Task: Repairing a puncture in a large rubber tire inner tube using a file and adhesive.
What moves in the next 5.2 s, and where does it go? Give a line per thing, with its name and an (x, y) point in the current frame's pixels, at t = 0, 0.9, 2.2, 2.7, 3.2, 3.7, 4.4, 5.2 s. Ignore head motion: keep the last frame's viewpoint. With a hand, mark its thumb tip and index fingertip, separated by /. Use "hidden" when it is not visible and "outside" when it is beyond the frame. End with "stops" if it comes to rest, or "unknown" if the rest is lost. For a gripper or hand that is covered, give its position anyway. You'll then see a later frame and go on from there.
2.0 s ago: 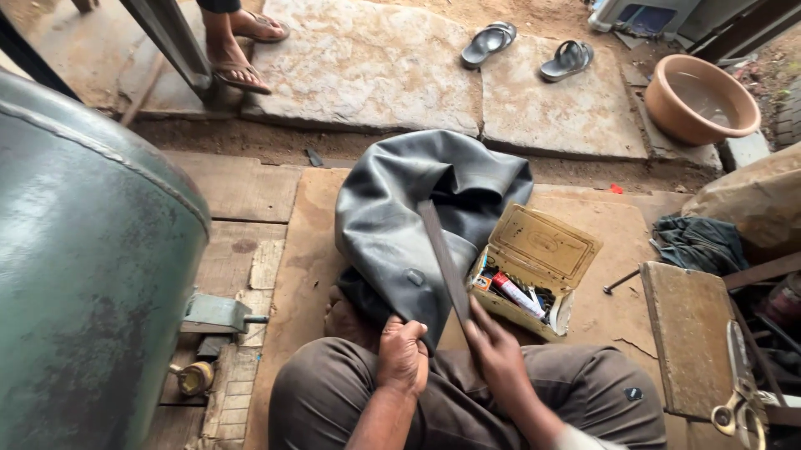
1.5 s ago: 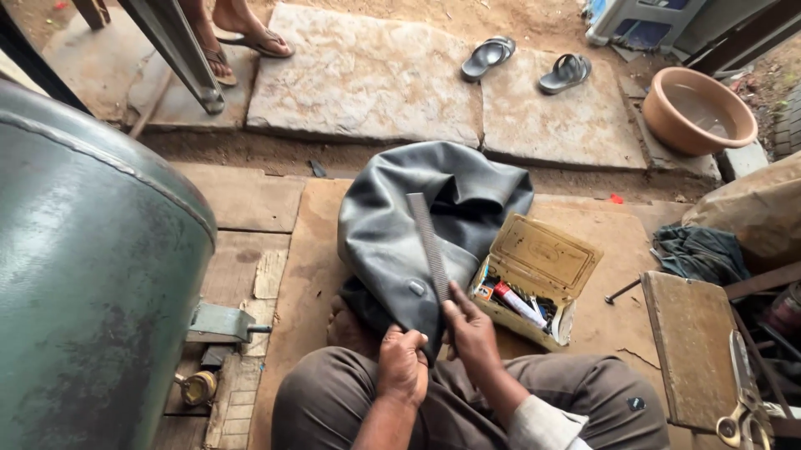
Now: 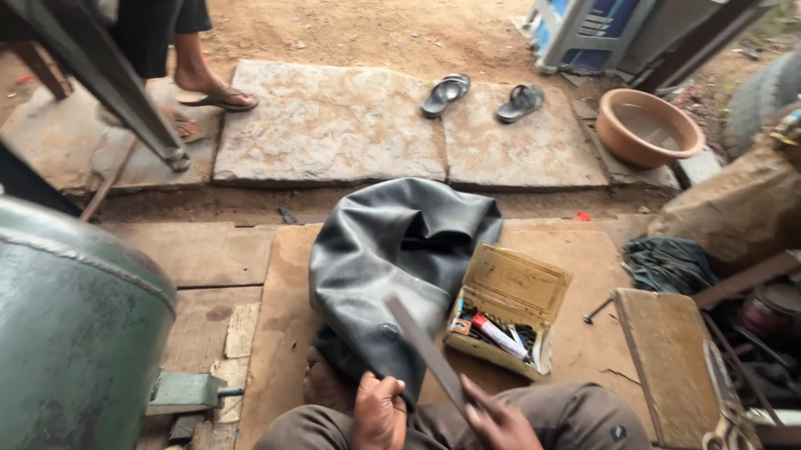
black rubber inner tube: (394, 269) (398, 271) (417, 265) (420, 273) (443, 269) stops
flat metal file: (432, 359) (404, 364) (556, 350) stops
white and red adhesive tube: (498, 336) (498, 336) (493, 330) (496, 319) (495, 306) (478, 393) (464, 341) (474, 340)
left hand: (400, 381)/(395, 363) (398, 376)/(394, 358) (391, 365)/(398, 358) (392, 363)/(389, 354) (448, 367)/(416, 331) (468, 362)/(468, 345) (442, 347)/(435, 329) (471, 337)/(458, 342)
right hand: (470, 411)/(467, 383) (435, 401)/(437, 378) (502, 339)/(506, 326) (500, 326)/(509, 317) (512, 318)/(527, 298) (480, 383)/(470, 363) (504, 345)/(488, 338) (508, 341)/(489, 335)

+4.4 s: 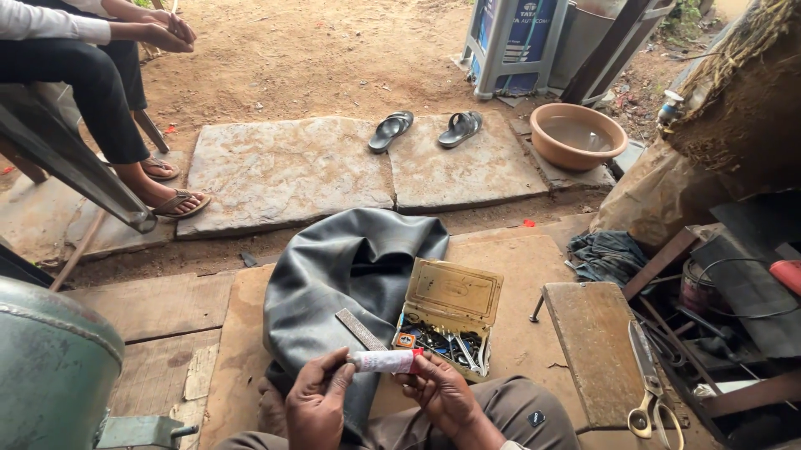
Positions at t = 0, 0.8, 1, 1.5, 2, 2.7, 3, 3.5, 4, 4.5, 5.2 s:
black rubber inner tube: (347, 292) (347, 292) (347, 292) (347, 292) (347, 292) (347, 292) (347, 292) (344, 301) (333, 306) (322, 306) (320, 307)
white and red adhesive tube: (386, 361) (392, 358) (394, 361) (396, 360) (396, 363) (395, 364) (398, 362) (398, 367) (394, 373) (387, 378) (377, 378)
left hand: (351, 368)/(345, 351) (366, 353)/(357, 360) (367, 352)/(354, 364) (369, 362)/(366, 351) (368, 353)/(355, 370) (365, 345)/(366, 371) (323, 354)/(335, 367) (305, 398)/(315, 401) (309, 403)/(324, 399) stops
right hand: (421, 359)/(408, 355) (428, 355)/(412, 352) (428, 354)/(413, 352) (428, 355)/(414, 345) (427, 357)/(414, 349) (426, 357)/(409, 351) (427, 354)/(408, 350) (426, 357)/(410, 354) (424, 365)/(413, 360) (414, 364)/(413, 355) (403, 369)/(405, 349)

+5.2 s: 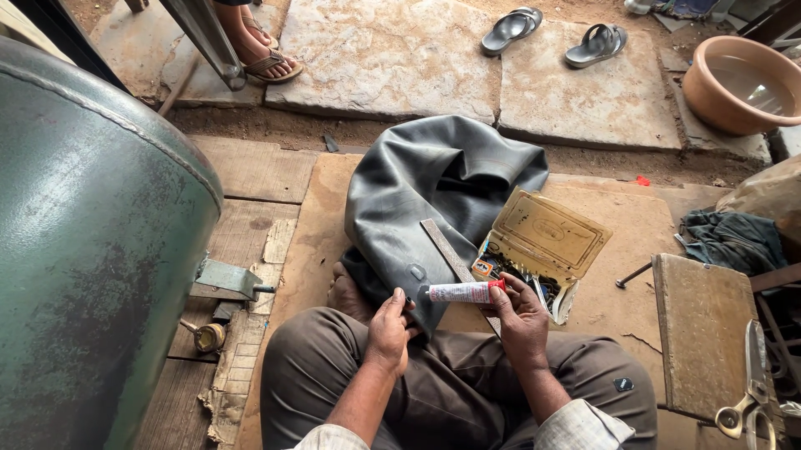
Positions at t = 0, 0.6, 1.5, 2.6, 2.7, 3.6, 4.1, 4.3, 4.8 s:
white and red adhesive tube: (464, 291) (462, 292) (469, 290) (463, 297) (463, 296) (467, 292) (465, 290) (464, 290) (507, 274)
right hand: (497, 292)/(500, 273) (494, 292)/(498, 272) (500, 291)/(504, 274) (495, 296)/(499, 277) (494, 296)/(499, 276) (500, 292)/(504, 274) (497, 291)/(501, 272) (498, 290)/(501, 273) (537, 282)/(525, 272)

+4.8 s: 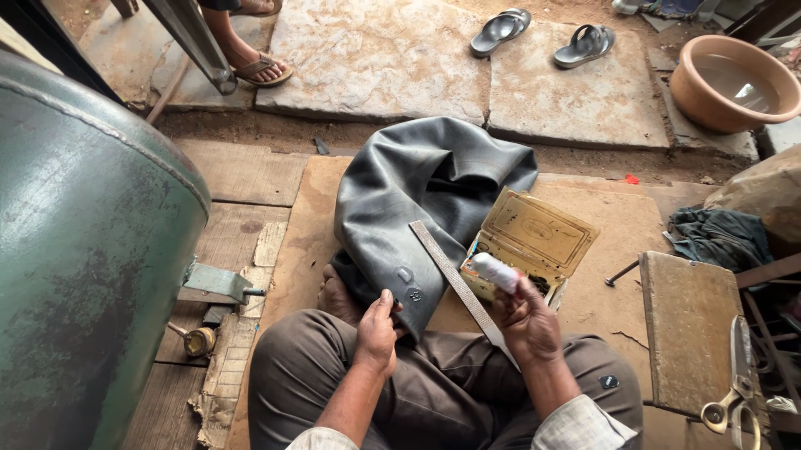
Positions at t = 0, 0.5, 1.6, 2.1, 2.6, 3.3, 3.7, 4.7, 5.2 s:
black rubber inner tube: (421, 211) (445, 199) stops
white and red adhesive tube: (497, 273) (466, 283) (473, 282) (474, 280) (475, 278) (471, 279) (472, 279) (475, 285) (478, 282)
left hand: (384, 293)/(401, 296) (404, 280)/(407, 284) (458, 267)/(435, 279) (461, 262)/(437, 275) (454, 270)/(457, 262) (448, 266)/(441, 267) (452, 262)/(438, 271) (454, 272)/(441, 279) (454, 271)/(441, 277)
right hand: (527, 281)/(514, 271) (502, 286)/(492, 272) (501, 283)/(490, 269) (500, 285)/(491, 271) (502, 282)/(492, 270) (502, 283)/(493, 270) (502, 283)/(492, 270) (507, 283)/(488, 276) (515, 280)/(492, 274)

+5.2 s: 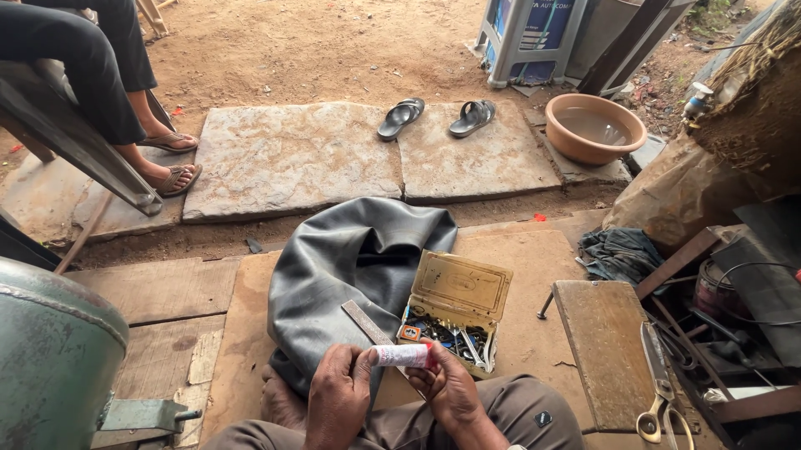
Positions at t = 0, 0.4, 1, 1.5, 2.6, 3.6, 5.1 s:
black rubber inner tube: (352, 284) (352, 284) (350, 283) (338, 280) (316, 294) stops
white and red adhesive tube: (403, 355) (424, 354) (427, 358) (407, 358) (368, 361) (361, 365) (368, 364)
small black cap: hidden (385, 367) (386, 368) (368, 374) (335, 377) stops
left hand: (371, 352)/(361, 360) (364, 359)/(353, 357) (326, 363)/(338, 362) (333, 364)/(349, 356) (317, 372)/(334, 362) stops
right hand: (441, 343)/(421, 342) (441, 346)/(421, 342) (441, 350)/(427, 346) (419, 356)/(408, 350) (356, 370)/(362, 355) (346, 375)/(353, 359) (356, 374)/(361, 357)

